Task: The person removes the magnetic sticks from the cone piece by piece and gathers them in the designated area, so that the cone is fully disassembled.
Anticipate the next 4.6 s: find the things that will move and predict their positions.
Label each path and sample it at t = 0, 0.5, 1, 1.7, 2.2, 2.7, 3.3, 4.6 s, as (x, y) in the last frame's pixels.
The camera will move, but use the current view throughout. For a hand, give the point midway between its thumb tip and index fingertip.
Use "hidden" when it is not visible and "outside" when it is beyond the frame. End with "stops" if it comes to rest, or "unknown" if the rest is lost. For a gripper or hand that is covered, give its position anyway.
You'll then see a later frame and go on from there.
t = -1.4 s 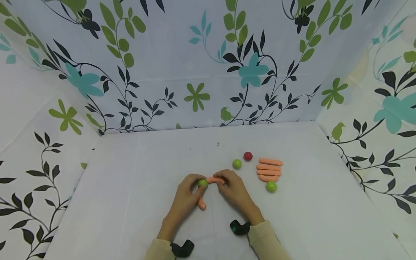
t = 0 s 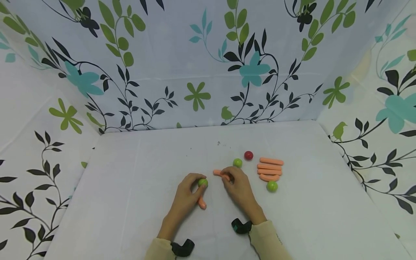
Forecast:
curved peach magnetic stick: (222, 174) (226, 172) (233, 170) (239, 168) stops
curved peach magnetic stick: (201, 200) (202, 200) (203, 200) (203, 199) (205, 197) (210, 195) (212, 193) (222, 185)
right hand: (219, 176) (223, 174) (231, 173) (236, 170) (233, 170) (215, 182) (207, 193) (219, 185)

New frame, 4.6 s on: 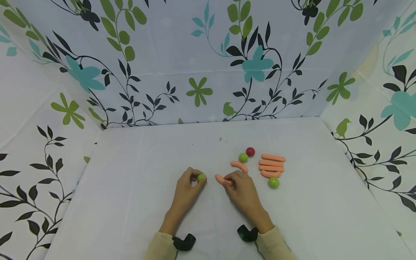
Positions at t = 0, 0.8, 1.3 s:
curved peach magnetic stick: (223, 181) (233, 175) (233, 175)
right hand: (220, 181) (230, 175) (231, 174)

